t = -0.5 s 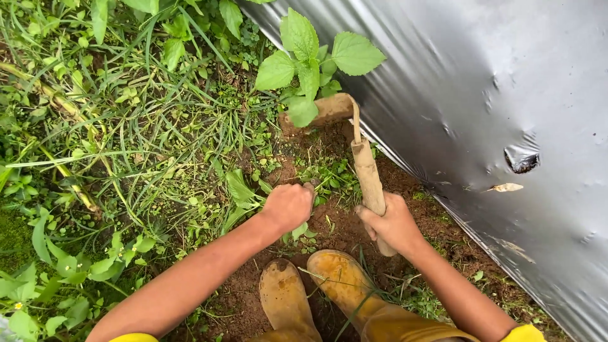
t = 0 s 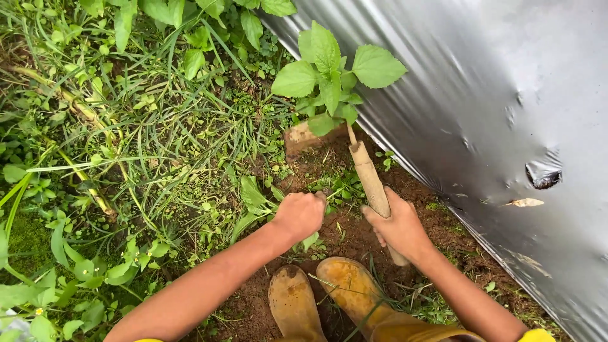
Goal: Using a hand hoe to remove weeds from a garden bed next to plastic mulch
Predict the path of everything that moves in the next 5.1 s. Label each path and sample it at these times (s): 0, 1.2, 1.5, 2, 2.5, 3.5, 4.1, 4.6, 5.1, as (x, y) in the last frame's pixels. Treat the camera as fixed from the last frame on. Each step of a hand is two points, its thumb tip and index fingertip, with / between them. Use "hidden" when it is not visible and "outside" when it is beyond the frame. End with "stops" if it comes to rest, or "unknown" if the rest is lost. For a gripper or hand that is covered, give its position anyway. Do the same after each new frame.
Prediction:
hand hoe with wooden handle: (360, 159) (471, 309) (507, 272) (545, 231) (531, 234) (525, 243) (509, 231) (370, 200) (391, 200)
broad-leaved weed bunch: (260, 204) (333, 233) (411, 247) (399, 229) (399, 229) (416, 246) (431, 275) (384, 261) (380, 252)
clump of small grassy weeds: (340, 186) (340, 186) (340, 186) (340, 186) (340, 186) (340, 186) (450, 291) (416, 286) (416, 286)
left hand: (318, 205)/(315, 203) (367, 273)/(387, 272) (437, 313)/(454, 310) (399, 168)/(377, 159) (375, 204)/(361, 210) (393, 256)/(387, 250) (390, 303)/(391, 292) (347, 276)/(364, 268) (334, 274)/(347, 268)
right hand: (366, 214)/(377, 197) outside (478, 285)/(495, 282) (491, 267)/(508, 278) (486, 272)/(502, 276) (482, 278)/(495, 279) (470, 273)/(484, 275) (391, 256)/(393, 233) (405, 260)/(409, 242)

